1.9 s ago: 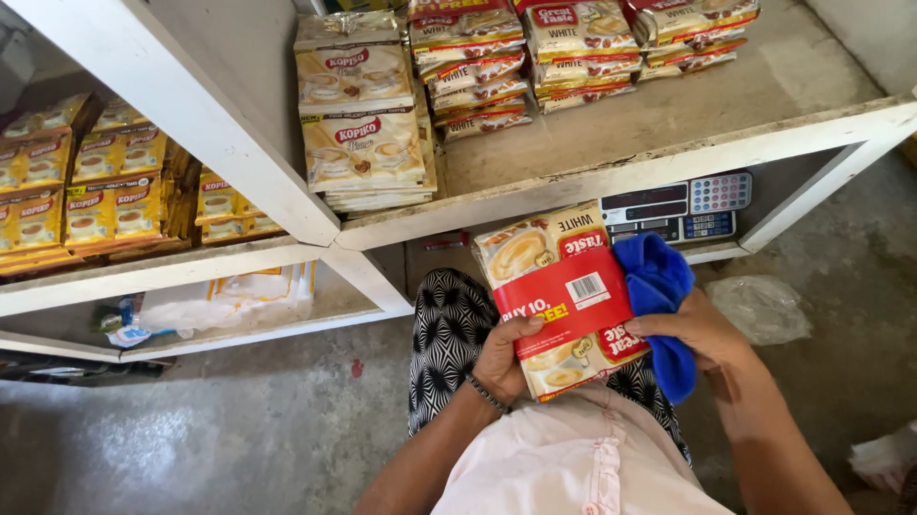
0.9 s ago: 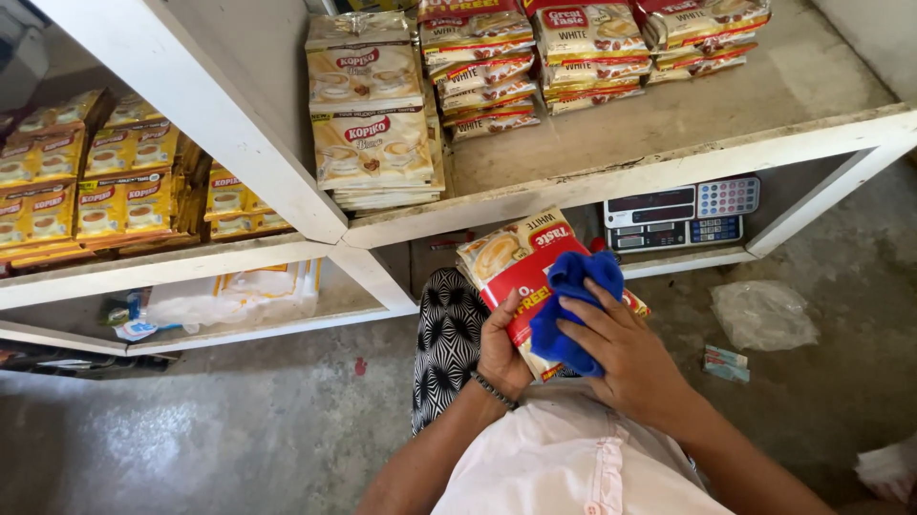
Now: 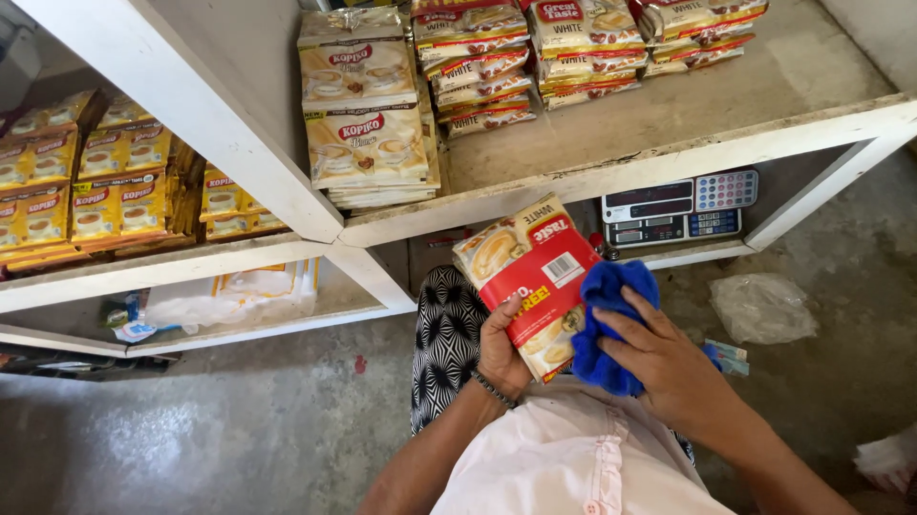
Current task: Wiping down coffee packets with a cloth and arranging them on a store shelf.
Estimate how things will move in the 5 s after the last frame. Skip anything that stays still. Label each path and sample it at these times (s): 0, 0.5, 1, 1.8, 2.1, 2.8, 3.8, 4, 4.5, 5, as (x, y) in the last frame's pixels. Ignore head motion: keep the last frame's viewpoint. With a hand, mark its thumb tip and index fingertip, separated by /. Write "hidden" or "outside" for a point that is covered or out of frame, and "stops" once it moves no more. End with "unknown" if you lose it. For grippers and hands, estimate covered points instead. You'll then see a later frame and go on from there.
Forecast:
blue cloth: (613, 318) (602, 295) (668, 307) (630, 292) (551, 327) (564, 320) (640, 272) (570, 305) (607, 304) (688, 302)
Great Taste White coffee bundle: (540, 288) (538, 289) (546, 293) (539, 288) (547, 280) (559, 276) (577, 315) (602, 307) (579, 312) (582, 310)
left hand: (520, 303)/(542, 288) (525, 307)/(536, 296) (524, 312)/(533, 302) (522, 299)/(534, 292) (520, 290)/(546, 290) (521, 287)/(542, 284) (553, 302)/(582, 322) (556, 305)/(576, 318) (557, 313)/(580, 318) (554, 323)/(572, 319)
right hand: (609, 384)/(601, 343) (596, 354)/(576, 316) (682, 345)/(649, 317) (620, 308)/(615, 282) (532, 396)/(541, 341) (581, 400)/(552, 329) (624, 294)/(628, 268) (553, 354)/(560, 321) (599, 348)/(602, 310) (702, 277)/(699, 281)

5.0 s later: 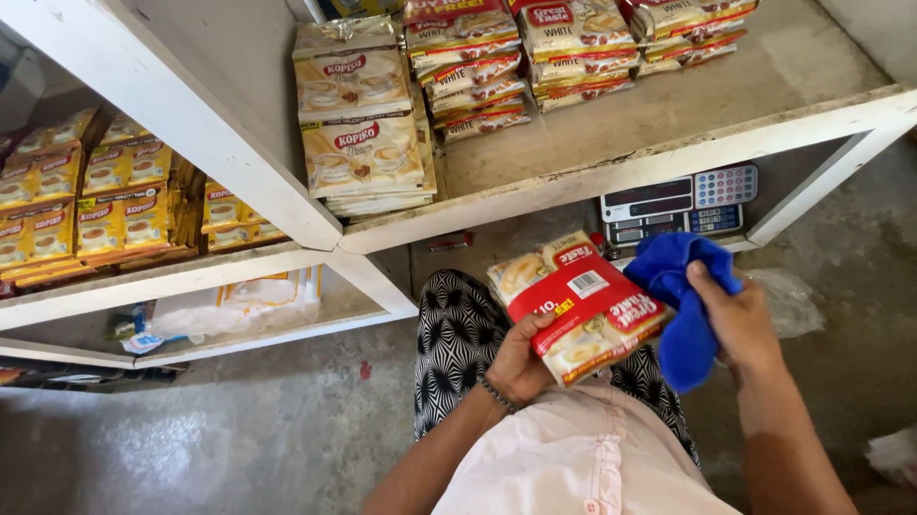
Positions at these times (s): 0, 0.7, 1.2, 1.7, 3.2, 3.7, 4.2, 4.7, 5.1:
blue cloth: (683, 296) (681, 317) (668, 286) (561, 315) hidden (625, 309) (544, 338) (542, 256) (574, 255)
Great Taste White coffee bundle: (579, 308) (574, 302) (562, 296) (564, 290) (608, 342) (583, 324) (563, 297) (568, 324) (575, 329)
left hand: (550, 322)/(569, 317) (547, 333)/(552, 294) (538, 309)/(543, 294) (520, 297)/(532, 293) (556, 314)/(549, 282) (573, 315)/(575, 281) (474, 278)/(552, 289) (478, 273)/(548, 280) (490, 284)/(543, 294)
right hand: (696, 270)/(694, 275) (645, 331)/(651, 284) (655, 277)/(682, 233) (571, 390)/(532, 328) (632, 310)/(631, 281) (607, 277)/(605, 275) (551, 392)/(517, 345) (527, 287)/(514, 242) (539, 270)/(543, 247)

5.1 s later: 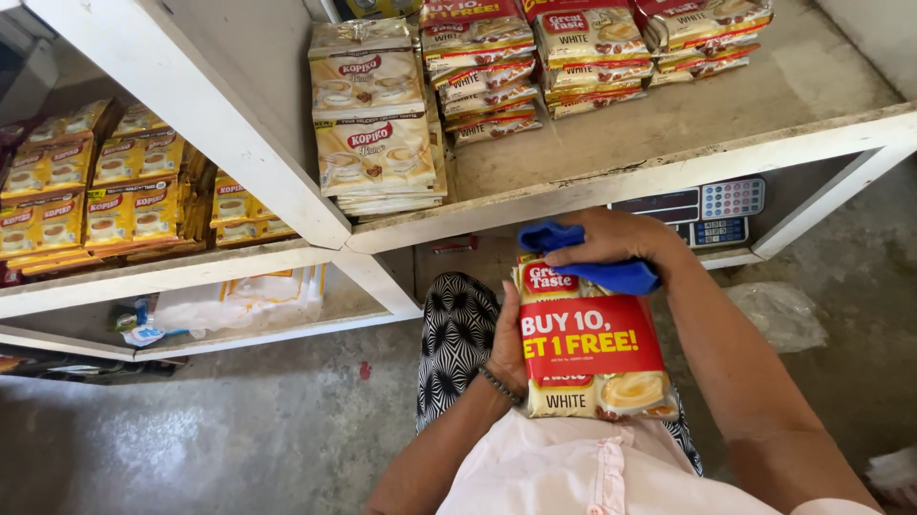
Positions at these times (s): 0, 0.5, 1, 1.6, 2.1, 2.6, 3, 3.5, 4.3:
blue cloth: (590, 257) (595, 272) (558, 261) (576, 318) (632, 305) (630, 299) (571, 270) (500, 311) (567, 312)
Great Taste White coffee bundle: (589, 332) (590, 336) (579, 331) (562, 324) (553, 310) (549, 306) (537, 308) (558, 289) (567, 247)
left hand: (505, 284)/(556, 295) (536, 311)/(558, 315) (529, 308)/(549, 307) (519, 316)/(537, 309) (495, 306)/(518, 297) (498, 299)/(526, 292) (483, 297)/(511, 289) (457, 316)/(492, 271) (487, 251)/(523, 237)
right hand: (555, 271)/(559, 248) (550, 281)/(565, 272) (541, 278)/(536, 250) (580, 355)/(550, 319) (607, 316)/(614, 276) (628, 327)/(610, 285) (563, 296)/(546, 254) (487, 352)/(470, 309) (558, 347)/(553, 329)

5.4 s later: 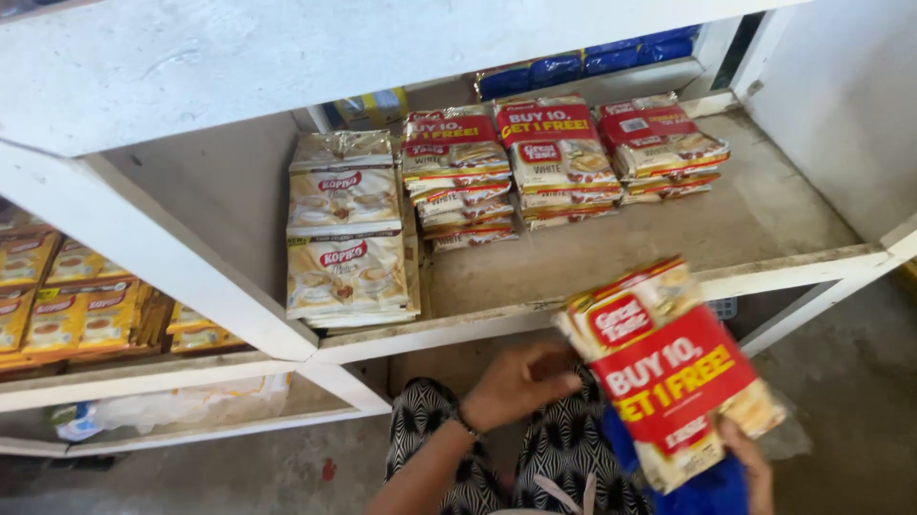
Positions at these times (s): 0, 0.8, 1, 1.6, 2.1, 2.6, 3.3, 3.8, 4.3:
blue cloth: (685, 479) (682, 145) (675, 158) (681, 173) (740, 212) (672, 119) (657, 240) (617, 226) (622, 241)
Great Taste White coffee bundle: (668, 372) (686, 89) (676, 101) (657, 114) stops
left hand: (571, 387)/(568, 356) (542, 317)/(514, 297) (544, 314)/(513, 296) (542, 316)/(515, 299) (540, 314)/(511, 298) (539, 322)/(514, 304) (550, 247)/(538, 192) (582, 211)/(560, 178) (586, 274)/(566, 215)
right hand: (721, 428)/(705, 387) (710, 86)/(706, 87) (700, 95)/(697, 98) (691, 117)/(685, 124) (716, 172)/(744, 174) (609, 137)/(624, 107) (645, 201)/(654, 186) (605, 184)/(615, 164) (612, 219)/(640, 186)

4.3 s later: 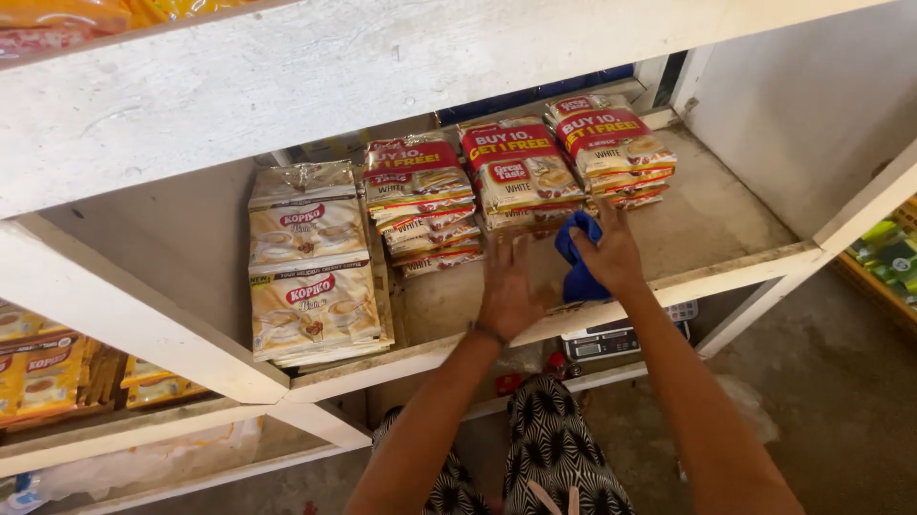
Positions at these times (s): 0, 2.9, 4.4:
blue cloth: (582, 257) (602, 422) (600, 426)
left hand: (551, 294)/(526, 238) (584, 427)/(580, 413) (587, 425)/(578, 410)
right hand: (570, 237)/(593, 204) outside outside

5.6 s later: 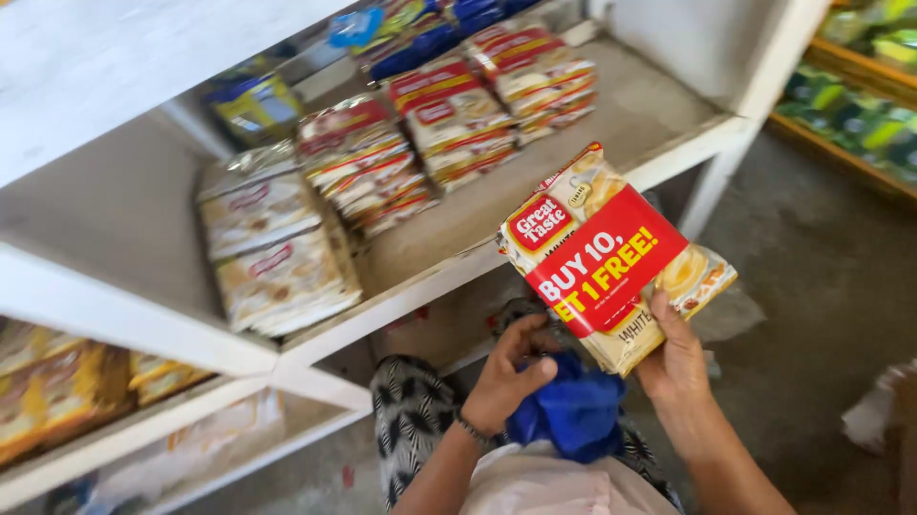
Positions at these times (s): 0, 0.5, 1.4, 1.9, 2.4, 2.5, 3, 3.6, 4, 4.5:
blue cloth: (569, 411) (569, 411) (641, 315) (522, 340) (502, 290) (507, 305) (551, 327) (562, 278) (566, 225) (549, 238)
Great Taste White coffee bundle: (613, 260) (532, 313) (472, 315) (503, 345) (515, 361) (510, 359) (516, 356) (528, 347) (534, 356) (542, 358)
left hand: (550, 370)/(545, 321) (498, 362)/(499, 332) (445, 358)/(445, 322) (476, 354)/(479, 326) (494, 371)/(487, 340) (485, 363)/(483, 338) (474, 369)/(478, 341) (506, 371)/(502, 334) (522, 374)/(516, 330) (542, 379)/(528, 332)
right hand: (659, 303)/(649, 281) (573, 376)/(561, 324) (675, 330)/(657, 256) (514, 380)/(499, 339) (497, 326)/(484, 292) (504, 355)/(488, 323) (545, 351)/(557, 299) (546, 278)/(562, 242) (576, 248)/(550, 238) (526, 276)/(515, 287)

